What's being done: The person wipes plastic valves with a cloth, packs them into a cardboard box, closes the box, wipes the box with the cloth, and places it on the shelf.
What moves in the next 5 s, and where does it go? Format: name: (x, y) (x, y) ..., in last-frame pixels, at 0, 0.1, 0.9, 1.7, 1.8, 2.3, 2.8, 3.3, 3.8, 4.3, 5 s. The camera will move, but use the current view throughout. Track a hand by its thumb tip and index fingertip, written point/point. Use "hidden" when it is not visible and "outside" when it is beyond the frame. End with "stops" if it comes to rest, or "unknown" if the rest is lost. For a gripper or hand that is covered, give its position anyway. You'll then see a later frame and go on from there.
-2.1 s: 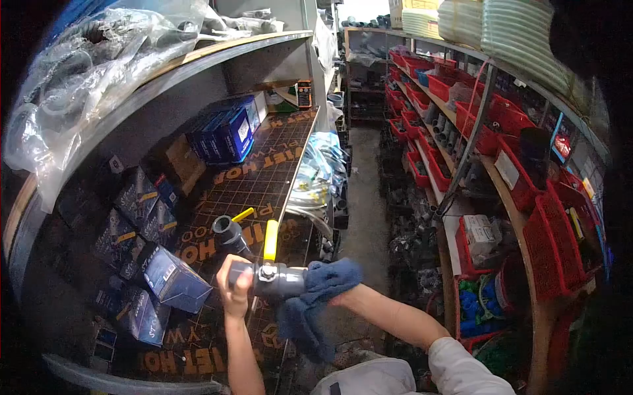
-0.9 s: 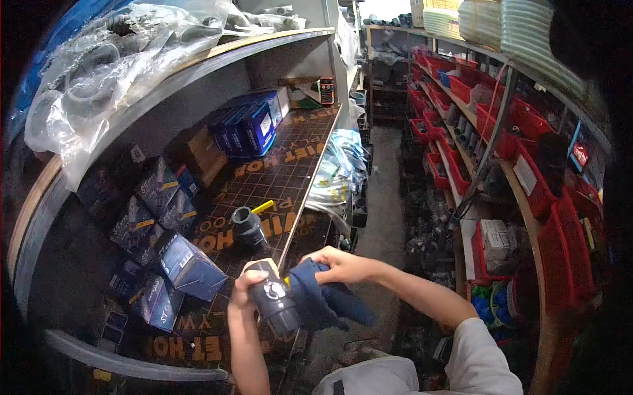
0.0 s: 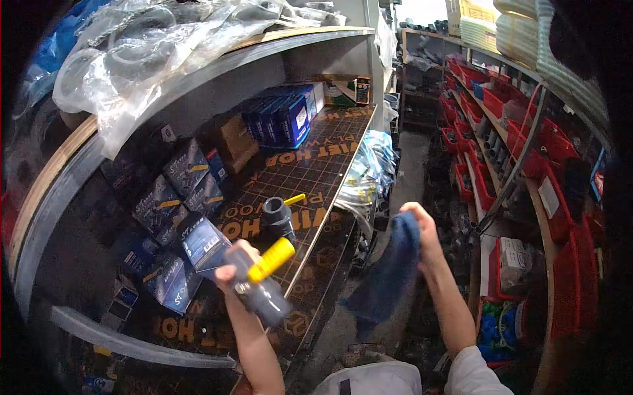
gray plastic valve with yellow handle: (255, 286) (250, 275) (274, 242) (269, 230) (269, 229) (258, 223) (257, 231) (255, 230) (255, 229) (255, 229) (246, 233)
gray plastic valve with yellow handle: (279, 218) (279, 218) (279, 218) (279, 218) (279, 218) (279, 218) (279, 208) (283, 197) (281, 200) (282, 205) (289, 200)
blue cloth: (389, 274) (399, 267) (369, 244) (328, 244) (326, 246) (318, 250) (326, 254) (325, 244) (317, 234) (315, 241) (321, 240)
left hand: (233, 270)/(249, 258) (222, 261)/(234, 251) (291, 246)/(261, 231) (282, 244)/(258, 224) (279, 247)/(258, 222) (261, 241)/(243, 219) (270, 233)/(251, 225) (270, 231)/(253, 224) (270, 231)/(252, 225) (269, 234)/(255, 225) (258, 236)/(241, 226)
right hand: (398, 223)/(394, 214) (409, 215)/(407, 211) (375, 239)/(384, 236) (324, 219)/(323, 215) (318, 223)/(312, 214) (304, 232)/(295, 216) (286, 211)/(279, 180) (272, 195)/(286, 182) (278, 206)/(272, 193) (283, 210)/(278, 200) (285, 205)/(288, 185)

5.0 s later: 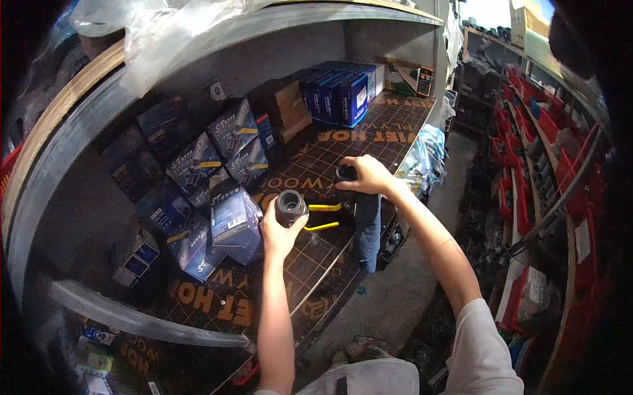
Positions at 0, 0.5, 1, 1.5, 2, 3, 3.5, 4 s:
gray plastic valve with yellow handle: (291, 210) (302, 197) (317, 180) (309, 196) (300, 210) (295, 212) stops
gray plastic valve with yellow handle: (346, 184) (339, 192) (340, 189) (341, 186) (341, 183) (342, 184) (373, 169) (308, 286)
blue cloth: (368, 231) (365, 235) (365, 238) (365, 238) (363, 240) (363, 239) (379, 232) (356, 323)
blue printed cardboard valve box: (235, 221) (235, 221) (235, 221) (235, 221) (235, 221) (245, 234) (271, 243) (252, 248)
left hand: (302, 215)/(286, 201) (308, 212)/(308, 185) (325, 195)/(319, 166) (321, 203)/(303, 188) (312, 213)/(290, 207) (250, 249)/(201, 239) (286, 286)/(238, 255) (246, 298)/(211, 277)
right hand: (338, 187)/(344, 166) (343, 191)/(326, 172) (337, 197)/(337, 175) (336, 195)/(337, 175) (333, 192)/(338, 173) (335, 189)/(336, 180) (389, 151)/(371, 155) (296, 264)/(287, 274)

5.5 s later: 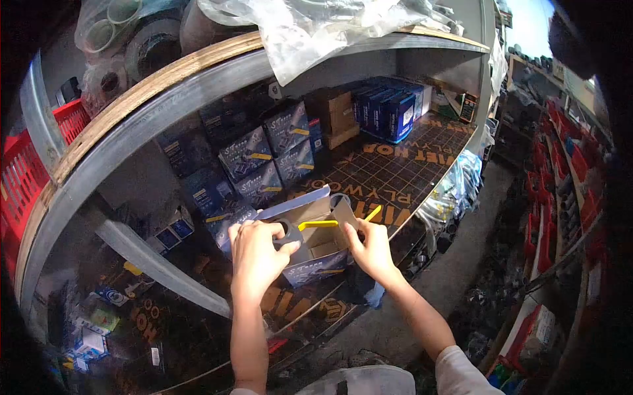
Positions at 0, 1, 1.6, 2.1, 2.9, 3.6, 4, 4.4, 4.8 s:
gray plastic valve with yellow handle: (342, 204) (342, 204) (359, 207) (353, 215) (313, 238) (307, 248) (296, 245) (302, 233) (315, 222)
blue cloth: (367, 287) (359, 295) (350, 310) (355, 311) (353, 315) (351, 313) (323, 326) (371, 291) (382, 261)
blue printed cardboard valve box: (313, 245) (306, 238) (309, 232) (308, 223) (320, 243) (316, 244) (311, 247) (322, 239) (325, 244)
left hand: (297, 246)/(280, 244) (292, 249)/(286, 244) (370, 195)/(373, 186) (348, 214)/(347, 205) (321, 224)/(313, 213) (309, 251)/(310, 230) (299, 238)/(285, 222) (290, 241)/(292, 232) (302, 235)/(308, 228)
right hand: (345, 225)/(349, 230) (338, 236)/(337, 235) (332, 253)/(330, 260) (335, 248)/(329, 256) (332, 263)/(322, 267) (334, 264)/(322, 266) (322, 273)/(311, 272) (359, 234)/(360, 250) (362, 206)/(357, 239)

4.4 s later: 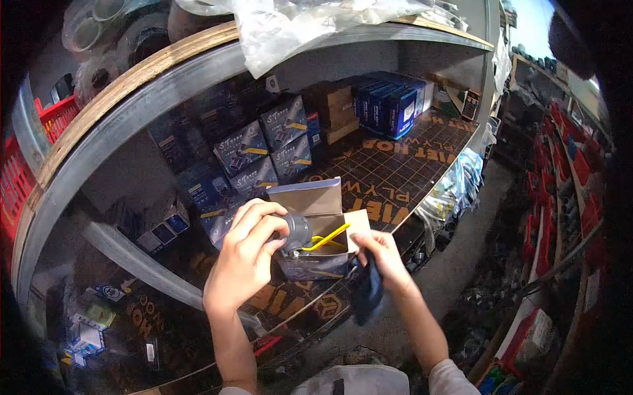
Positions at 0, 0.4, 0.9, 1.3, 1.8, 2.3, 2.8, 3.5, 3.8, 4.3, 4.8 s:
gray plastic valve with yellow handle: (294, 233) (308, 222) (321, 204) (326, 206) (358, 223) (354, 298) (330, 288) (360, 202) (362, 212) (357, 203) (346, 201)
gray plastic valve with yellow handle: (315, 244) hidden hidden hidden hidden (303, 244) (289, 226) (302, 225) (304, 248) (292, 266) (299, 245)
blue cloth: (366, 292) (378, 263) (343, 326) (334, 296) (424, 278) hidden hidden (356, 299) (349, 281) (347, 286) (347, 281)
blue printed cardboard valve box: (315, 240) (316, 247) (316, 247) (316, 247) (316, 247) (316, 247) (305, 236) (301, 291) stops
left hand: (281, 241)/(283, 232) (293, 235)/(299, 229) (319, 199)/(305, 172) (305, 178)/(302, 178) (342, 194)/(341, 192) (312, 241)/(291, 237) (285, 225)/(278, 207) (294, 221)/(308, 214) (309, 246)/(316, 230) (302, 248)/(281, 234) (306, 249)/(310, 222)
right hand: (355, 233)/(355, 250) (357, 206)/(352, 240) (305, 259)/(309, 278) (297, 250)/(302, 256) (349, 260)/(370, 217) (355, 314)/(356, 267) (339, 301)/(337, 261) (354, 228)/(348, 208) (358, 234)/(341, 216) (361, 219)/(333, 214) (361, 201)/(326, 209)

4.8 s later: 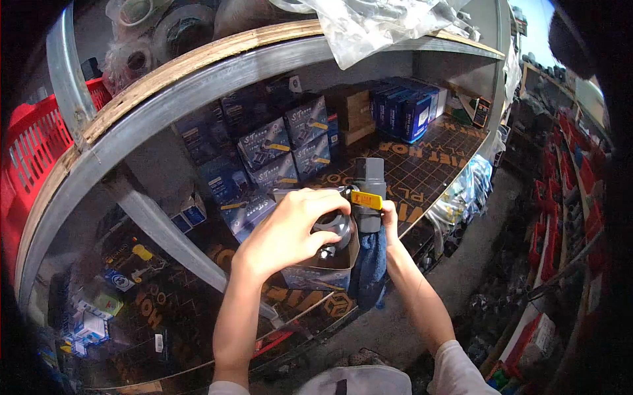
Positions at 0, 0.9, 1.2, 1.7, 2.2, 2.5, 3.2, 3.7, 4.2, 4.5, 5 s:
gray plastic valve with yellow handle: (369, 196) (388, 195) (397, 197) (392, 194) (394, 204) (391, 204) (396, 212) (380, 221) (341, 202) (344, 185) (377, 208)
gray plastic valve with yellow handle: (331, 230) (351, 234) (333, 247) (368, 242) (342, 250) (351, 254) (346, 267) (350, 253) stops
blue cloth: (369, 271) (386, 274) (393, 274) (387, 292) (388, 279) (386, 278) (381, 280) (381, 294) (381, 309) (380, 300) (380, 292)
blue printed cardboard valve box: (318, 257) (318, 257) (318, 257) (318, 257) (318, 257) (318, 257) (318, 257) (318, 257) (318, 257) (329, 261) (311, 237)
left hand: (338, 235)/(343, 209) (341, 246)/(334, 217) (327, 258)/(333, 232) (353, 267)/(353, 224) (340, 259)/(344, 233) (357, 257)/(362, 237) (345, 276)/(357, 258) (347, 230)/(347, 197) (351, 234)/(313, 187) (351, 311)/(348, 297) (323, 267)/(319, 262)
right hand: (384, 195)/(351, 202) (403, 201)/(370, 194) (413, 203)/(378, 195) (401, 204)/(373, 203) (409, 208)/(374, 208) (403, 213)/(369, 215) (390, 235)/(375, 218) (362, 246)/(388, 211) (333, 226)/(358, 195) (330, 211)/(356, 182) (364, 245)/(365, 217)

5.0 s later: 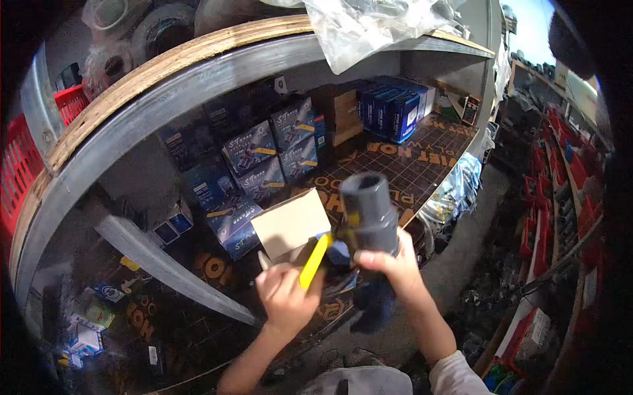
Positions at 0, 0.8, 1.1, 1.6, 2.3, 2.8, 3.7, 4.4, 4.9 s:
gray plastic valve with yellow handle: (369, 217) (328, 252) (316, 269) (307, 241) (315, 233) (310, 262) (308, 258) (308, 249) (299, 256)
blue cloth: (374, 304) (345, 328) (362, 321) (383, 310) (376, 323) (366, 318) (369, 321) (364, 314) (362, 301)
blue printed cardboard valve box: (300, 247) (299, 254) (299, 254) (321, 259) (320, 264) (322, 257) (323, 255) (322, 250) (313, 256)
left hand: (313, 277)/(309, 273) (232, 286)/(230, 243) (334, 270)/(314, 231) (307, 212)/(290, 212) (319, 196)/(291, 203) (314, 208)/(288, 213) (318, 255)/(312, 233) (315, 262)/(308, 235) (302, 267)/(302, 260)
right hand: (356, 258)/(356, 226) (310, 285)/(330, 242) (305, 296)/(324, 248) (360, 237)/(362, 249) (366, 266)/(363, 255) (350, 266)/(361, 257) (339, 292)/(364, 269) (343, 290)/(358, 264) (338, 293)/(341, 247)

